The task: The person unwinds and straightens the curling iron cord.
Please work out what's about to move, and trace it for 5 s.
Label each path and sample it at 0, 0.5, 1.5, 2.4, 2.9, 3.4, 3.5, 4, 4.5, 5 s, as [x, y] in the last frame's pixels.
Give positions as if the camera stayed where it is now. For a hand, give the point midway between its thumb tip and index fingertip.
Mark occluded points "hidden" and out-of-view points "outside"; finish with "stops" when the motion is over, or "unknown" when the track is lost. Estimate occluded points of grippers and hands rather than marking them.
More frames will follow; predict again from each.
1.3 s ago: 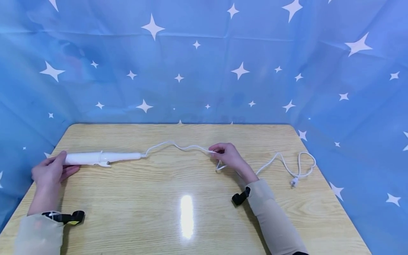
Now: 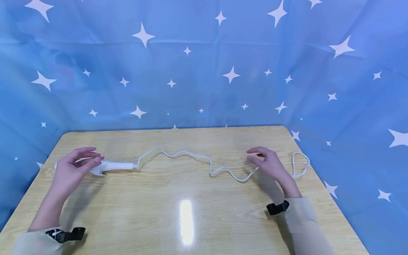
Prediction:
white power cord with plug: [227, 169] [226, 170] [222, 159] stops
left hand: [103, 155] [106, 166] [92, 167] stops
right hand: [253, 154] [266, 163] [265, 155] [297, 162] [297, 165] [295, 165] [294, 165] [293, 159] [301, 153] [300, 154]

